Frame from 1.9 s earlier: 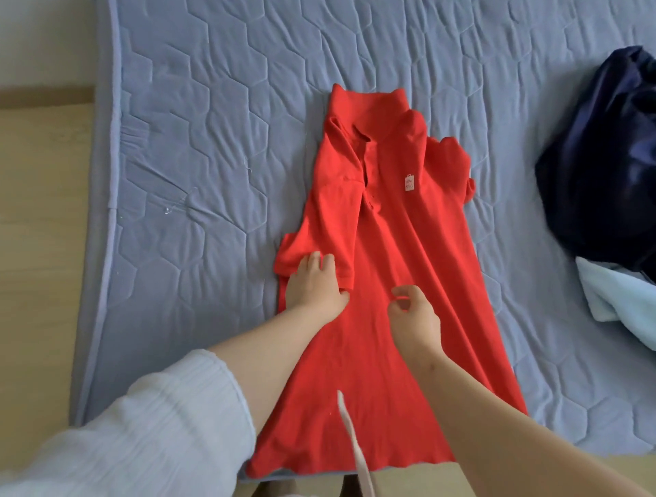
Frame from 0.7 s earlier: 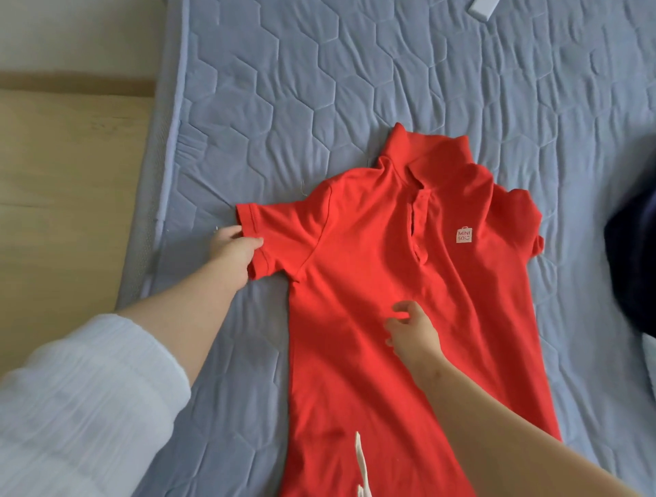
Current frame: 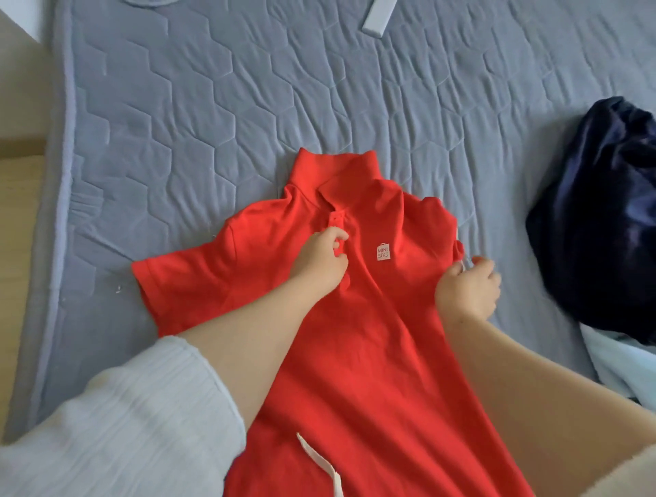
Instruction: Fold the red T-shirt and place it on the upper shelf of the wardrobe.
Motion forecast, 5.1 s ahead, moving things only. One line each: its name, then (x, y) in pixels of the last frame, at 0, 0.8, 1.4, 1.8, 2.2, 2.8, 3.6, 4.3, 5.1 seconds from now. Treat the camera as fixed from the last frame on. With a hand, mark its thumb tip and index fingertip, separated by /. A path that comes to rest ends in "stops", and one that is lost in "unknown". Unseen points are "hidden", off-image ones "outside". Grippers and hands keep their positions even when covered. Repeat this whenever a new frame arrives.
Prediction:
red polo T-shirt: (354, 338) (388, 324) (408, 326) (389, 327) (396, 328) (407, 330) (375, 334) (375, 332) (352, 336)
left hand: (340, 253)/(347, 236) (431, 237)/(432, 208) (429, 187)/(431, 204) (420, 234)/(451, 196) (462, 267)/(438, 243) (500, 202)/(510, 193) (415, 264)/(397, 245) (235, 321)/(253, 338) (255, 302)/(250, 281)
right hand: (461, 267)/(472, 263) (520, 254)/(530, 256) (462, 274)/(457, 264) (467, 283)/(456, 268) (483, 286)/(477, 281) (526, 276)/(531, 279) (415, 305)/(414, 293) (316, 324)/(322, 302) (295, 336)/(300, 314)

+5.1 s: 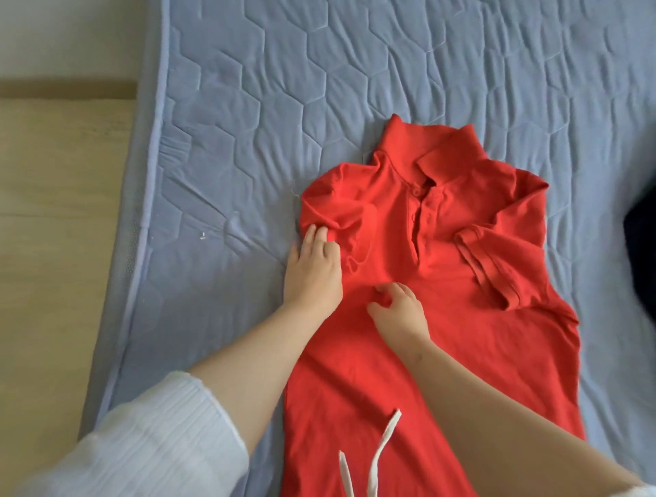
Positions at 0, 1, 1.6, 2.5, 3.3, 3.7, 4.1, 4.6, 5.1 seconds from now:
red polo T-shirt: (430, 313) (437, 328) (439, 332) (517, 346) (509, 344) (508, 349) (500, 353) (507, 360) (561, 440)
left hand: (333, 266)/(329, 245) (321, 245)/(314, 234) (323, 238)/(313, 231) (553, 234)/(544, 216) (486, 458)/(475, 427) outside/(443, 483) outside outside outside
right hand: (370, 305)/(372, 285) (298, 367)/(312, 359) (346, 397)/(332, 386) (574, 398)/(566, 424) outside outside outside outside outside

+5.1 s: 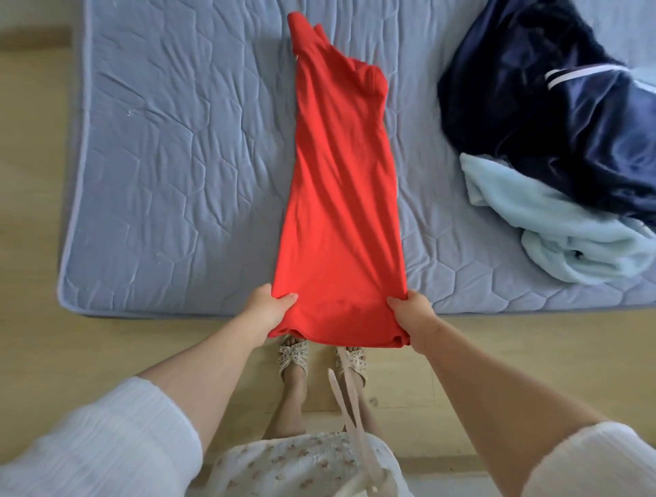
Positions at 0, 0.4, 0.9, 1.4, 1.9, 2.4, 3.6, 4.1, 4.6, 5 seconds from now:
red polo T-shirt: (343, 190) (344, 261) (349, 272) (343, 155) (350, 154) (352, 168) (346, 130) (341, 119) (340, 178) (338, 168)
left hand: (295, 291)/(289, 290) (277, 350)/(272, 342) (283, 315)/(282, 325) (291, 101)/(284, 93) (295, 147)/(291, 149) (326, 101)/(309, 101) (317, 116)/(313, 113) (297, 116)/(292, 140) (301, 172)/(294, 177) (294, 165)/(281, 136)
right hand: (391, 298)/(387, 297) (398, 360)/(392, 356) (400, 341)/(402, 342) (407, 123)/(408, 119) (385, 145)/(395, 151) (384, 119)/(401, 121) (371, 134)/(374, 131) (384, 123)/(387, 130) (374, 172)/(377, 171) (381, 153)/(392, 130)

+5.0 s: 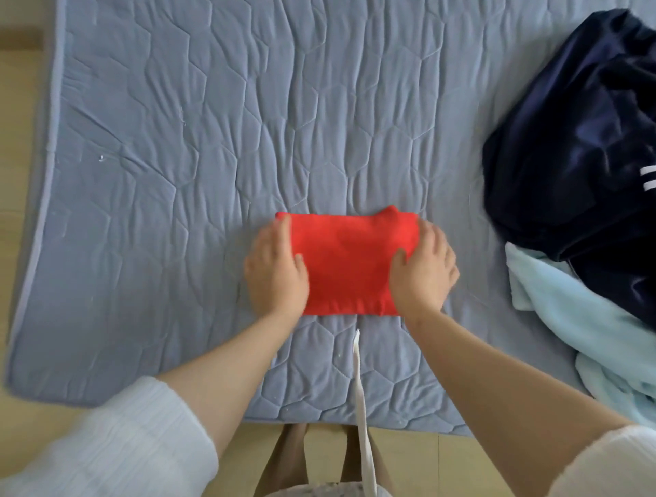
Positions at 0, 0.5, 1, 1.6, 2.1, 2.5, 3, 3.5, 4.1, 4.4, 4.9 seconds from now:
red polo T-shirt: (348, 264) (344, 262) (344, 262) (343, 277) (328, 303) (295, 144) hidden hidden hidden hidden hidden
left hand: (294, 255)/(279, 217) (331, 271)/(325, 239) (322, 267)/(294, 231) (312, 276)/(286, 256) (286, 300)/(270, 261) (106, 120)/(68, 10) unknown
right hand: (405, 250)/(422, 218) (339, 260)/(344, 231) (365, 260)/(384, 228) (370, 273)/(406, 250) (376, 295)/(411, 267) (467, 65)/outside unknown

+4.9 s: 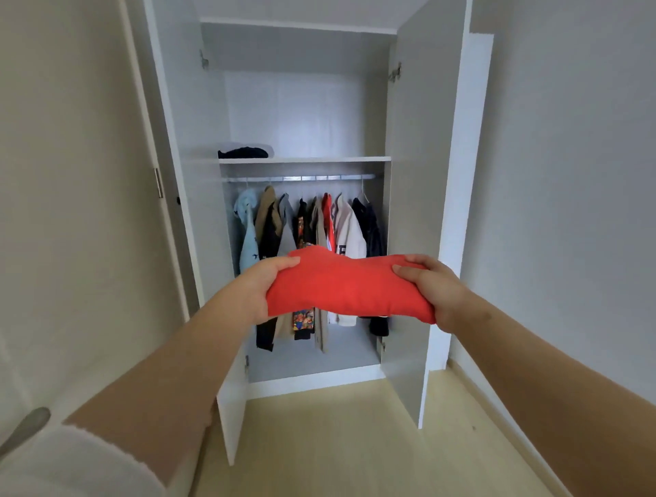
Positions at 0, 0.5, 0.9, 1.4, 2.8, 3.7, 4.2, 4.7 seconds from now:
red polo T-shirt: (346, 284) (290, 210) (290, 181) (291, 147) (300, 154) (284, 155) stops
left hand: (304, 262)/(301, 269) (265, 200)/(265, 207) (271, 170)/(270, 175) (275, 138)/(276, 143) (290, 152)/(291, 151) (273, 152)/(273, 156) (284, 138)/(288, 137) (325, 169)/(326, 166)
right hand: (392, 265)/(400, 256) (313, 198)/(319, 193) (309, 172)/(313, 169) (308, 140)/(310, 136) (300, 147)/(297, 152) (277, 149)/(274, 153) (292, 137)/(289, 138) (331, 165)/(328, 162)

